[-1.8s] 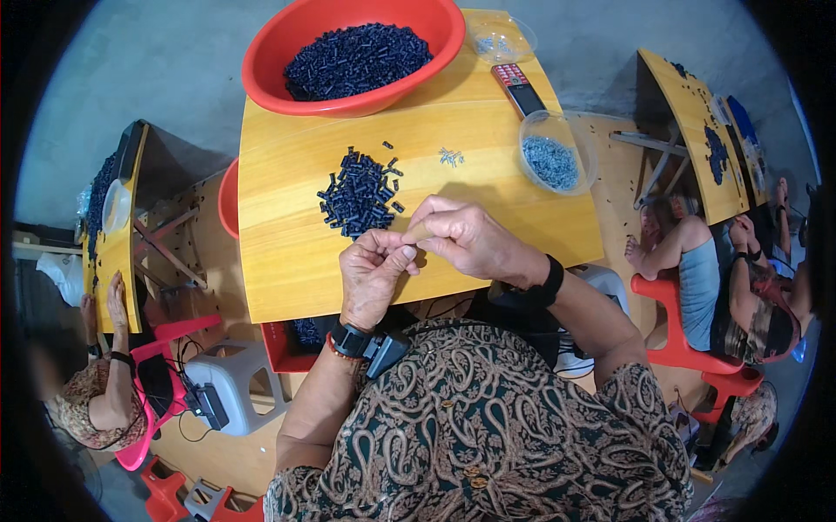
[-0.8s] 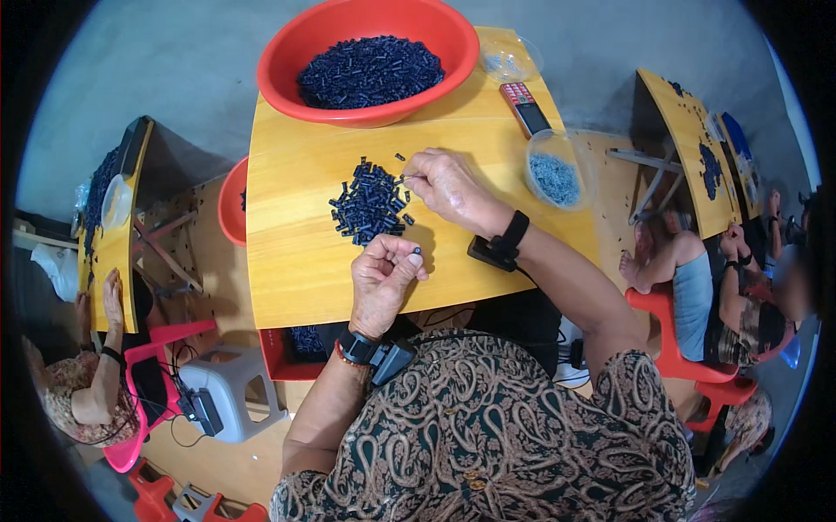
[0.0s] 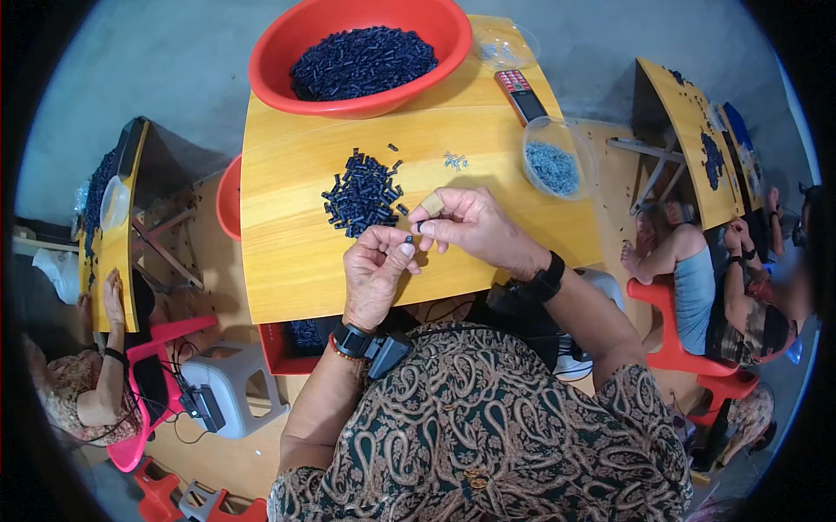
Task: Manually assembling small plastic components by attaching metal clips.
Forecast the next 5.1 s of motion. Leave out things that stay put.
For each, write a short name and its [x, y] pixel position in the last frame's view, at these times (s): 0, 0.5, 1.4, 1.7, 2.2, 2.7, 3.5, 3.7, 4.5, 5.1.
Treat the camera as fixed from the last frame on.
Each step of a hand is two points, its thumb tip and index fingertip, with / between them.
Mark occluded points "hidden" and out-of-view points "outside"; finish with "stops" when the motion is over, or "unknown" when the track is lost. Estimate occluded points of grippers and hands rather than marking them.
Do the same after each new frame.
dark blue plastic sleeve: [409, 240] [410, 240] [411, 243] [412, 243] [412, 244] [410, 245] [407, 237] [411, 241] [415, 246] [391, 262]
dark blue plastic connector piece: [418, 226] [412, 227] [414, 237] [416, 235] [415, 236] [411, 240] [408, 235] [412, 238] [401, 250] [392, 260]
left hand: [410, 243]/[408, 238] [409, 245]/[407, 241] [410, 246]/[408, 243] [412, 247]/[410, 242] [411, 248]/[410, 240] [407, 250]/[406, 244] [404, 245]/[402, 238] [405, 246]/[404, 238] [417, 249]/[417, 252] [386, 266]/[382, 263]
right hand: [426, 226]/[414, 219] [422, 227]/[413, 223] [424, 236]/[414, 231] [426, 234]/[414, 230] [425, 235]/[414, 228] [423, 239]/[411, 235] [413, 260]/[403, 228] [414, 257]/[407, 231] [425, 264]/[433, 254] [423, 230]/[425, 222]

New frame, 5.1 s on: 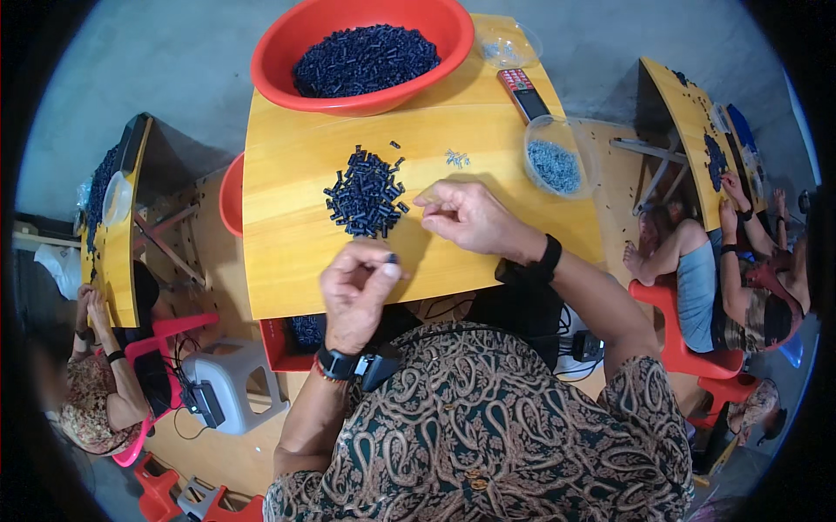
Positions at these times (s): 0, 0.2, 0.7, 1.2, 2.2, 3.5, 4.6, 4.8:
dark blue plastic sleeve: [392, 260] [256, 268] hidden hidden hidden hidden hidden hidden
dark blue plastic connector piece: [393, 257] [256, 265] hidden hidden hidden hidden hidden hidden
dark blue plastic sleeve: [402, 207] [405, 207] [412, 205] [384, 253] [427, 247] [422, 243] stops
left hand: [387, 263]/[383, 261] [262, 275]/[259, 274] [261, 316]/[266, 316] [343, 264]/[339, 248] [433, 255]/[432, 243] [425, 248]/[419, 239] stops
right hand: [425, 228]/[426, 220] [414, 209]/[422, 203] [421, 211]/[424, 206] [392, 258]/[392, 254] [474, 178]/[466, 171] [462, 182]/[465, 180] [428, 235]/[429, 235] [426, 236]/[427, 237]

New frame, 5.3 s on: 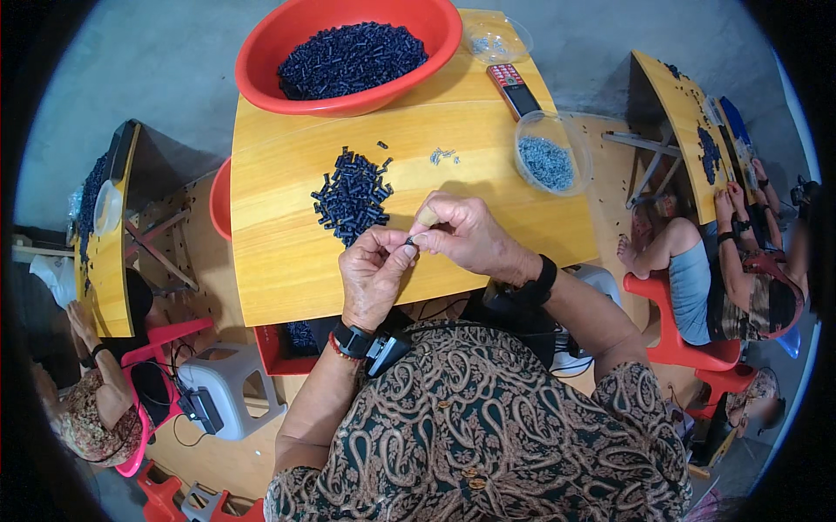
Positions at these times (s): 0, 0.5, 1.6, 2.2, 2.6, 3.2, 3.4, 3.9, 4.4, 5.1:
dark blue plastic connector piece: [388, 162] [388, 162] [388, 162] [410, 200] [417, 232] [414, 236] [413, 236] [410, 245] [408, 239] [408, 237]
right hand: [419, 238]/[419, 237] [427, 243]/[425, 239] [408, 169]/[397, 161] [423, 198]/[420, 197] [426, 227]/[417, 227] [425, 228]/[413, 225] [423, 229]/[413, 227] [420, 239]/[411, 241] [419, 231]/[411, 232] [428, 244]/[409, 246]

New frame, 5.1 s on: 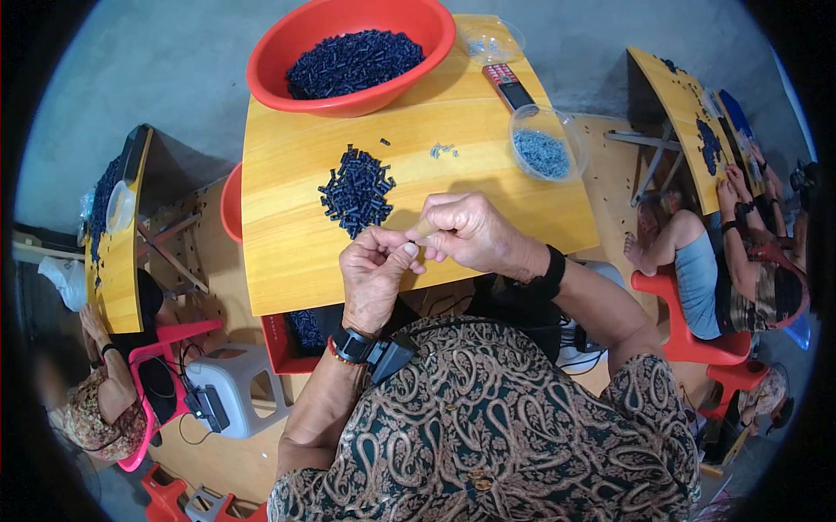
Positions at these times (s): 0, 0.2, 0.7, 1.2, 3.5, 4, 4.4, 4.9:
left hand: [413, 245]/[407, 243] [409, 241]/[403, 240] [405, 237]/[405, 233] [403, 239]/[404, 235] [251, 323]/[259, 326] [257, 317]/[262, 320] [215, 322]/[212, 319] [250, 290]/[244, 283]
right hand: [431, 239]/[412, 240] [423, 236]/[410, 234] [420, 228]/[415, 232] [427, 240]/[411, 212] [398, 160]/[390, 153] [400, 220]/[401, 214] [407, 210]/[409, 207] [411, 212]/[413, 209]

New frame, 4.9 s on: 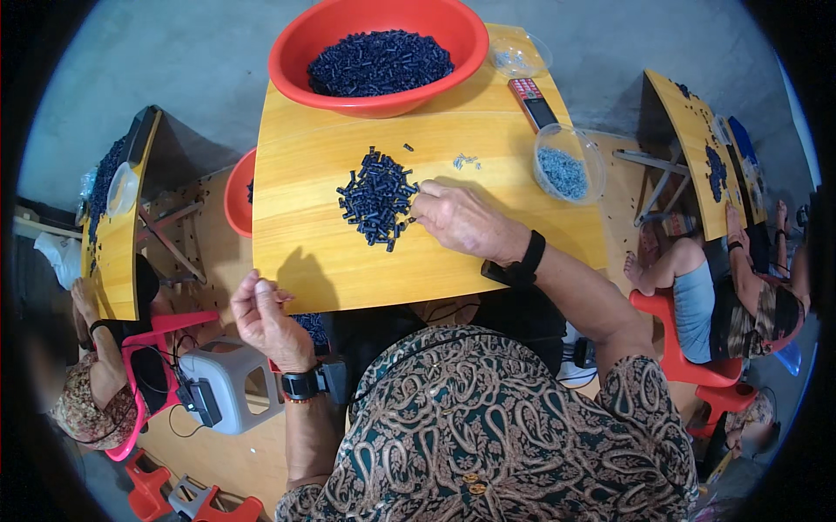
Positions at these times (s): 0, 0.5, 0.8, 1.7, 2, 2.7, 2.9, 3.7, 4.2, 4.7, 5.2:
dark blue plastic sleeve: hidden [417, 251] [430, 249] [437, 256] stops
left hand: [260, 285]/[254, 277] [412, 254]/[407, 249] [429, 249]/[423, 244] [437, 262]/[434, 252] [435, 263]/[433, 255] unknown
right hand: [427, 220]/[429, 216] [425, 257]/[423, 251] [459, 224]/[454, 218] [480, 186]/[477, 182] [483, 180]/[480, 176] [483, 191]/[477, 185] [476, 198]/[471, 192] [478, 181]/[465, 174] [469, 182]/[462, 175] [489, 179]/[492, 180] [491, 186]/[494, 181]

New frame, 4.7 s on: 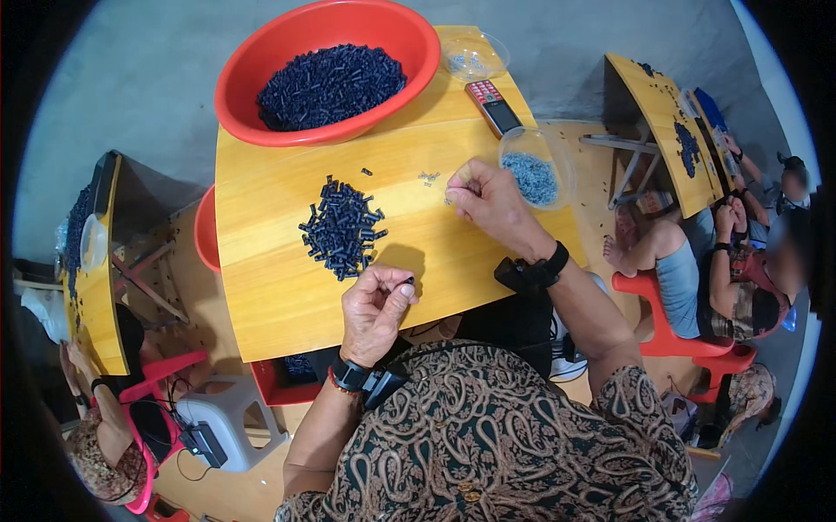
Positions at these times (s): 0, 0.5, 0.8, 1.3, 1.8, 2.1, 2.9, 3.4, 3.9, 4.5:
small metal clip: hidden hidden hidden hidden [426, 201] [422, 201] [408, 200] [408, 200] [432, 180] hidden
right hand: [453, 193]/[457, 193] [457, 199]/[459, 194] [453, 200]/[456, 196] [450, 194]/[452, 191] [436, 203]/[432, 195] [431, 223]/[433, 214] [445, 196]/[438, 189] [417, 194]/[412, 185] [439, 172]/[436, 170] [494, 51]/[485, 46]

